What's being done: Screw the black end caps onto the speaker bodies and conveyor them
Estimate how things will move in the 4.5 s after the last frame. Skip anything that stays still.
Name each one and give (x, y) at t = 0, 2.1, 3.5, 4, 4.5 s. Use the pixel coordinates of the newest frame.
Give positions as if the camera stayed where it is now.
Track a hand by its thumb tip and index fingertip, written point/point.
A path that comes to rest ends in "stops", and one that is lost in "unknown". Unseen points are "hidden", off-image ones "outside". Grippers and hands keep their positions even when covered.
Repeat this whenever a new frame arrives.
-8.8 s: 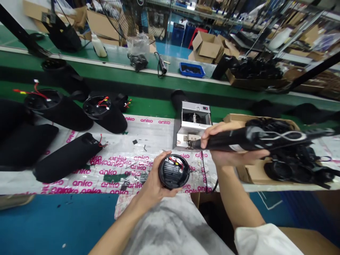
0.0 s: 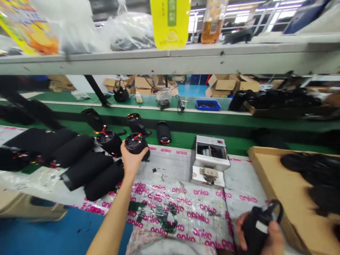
black electric screwdriver: (259, 227) (208, 214) (291, 198) (264, 179) (240, 167)
black cylindrical speaker body: (137, 146) (185, 219) (186, 217) stops
left hand: (146, 147)/(128, 138) (189, 194)/(198, 210) (177, 172)/(180, 178) (159, 168)/(159, 171) (164, 168)/(165, 172)

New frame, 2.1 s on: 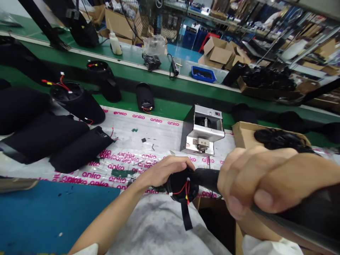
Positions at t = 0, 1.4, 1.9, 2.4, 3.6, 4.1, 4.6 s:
black electric screwdriver: (287, 202) (339, 169) (308, 149) (257, 137) hidden hidden hidden
left hand: (189, 163)/(194, 175) (172, 142)/(174, 148) (149, 138)/(148, 140) (154, 138)/(155, 142) (179, 185)/(182, 161) (177, 184)/(182, 161) (196, 202)/(181, 159)

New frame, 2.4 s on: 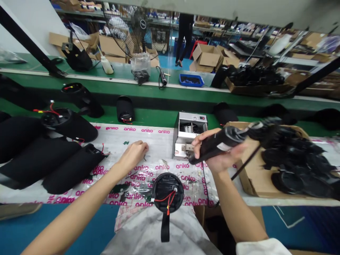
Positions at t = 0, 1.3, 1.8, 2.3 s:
left hand: (146, 149)/(147, 152) (161, 197)/(166, 171) (160, 195)/(165, 171) (183, 213)/(167, 169)

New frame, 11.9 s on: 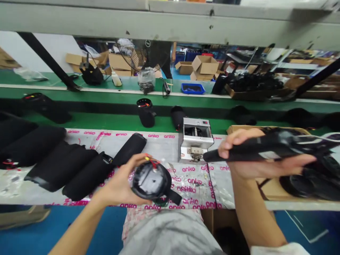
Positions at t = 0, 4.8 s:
black cylindrical speaker body: (152, 181) (186, 186)
left hand: (151, 202)/(151, 156) (180, 171)/(193, 173)

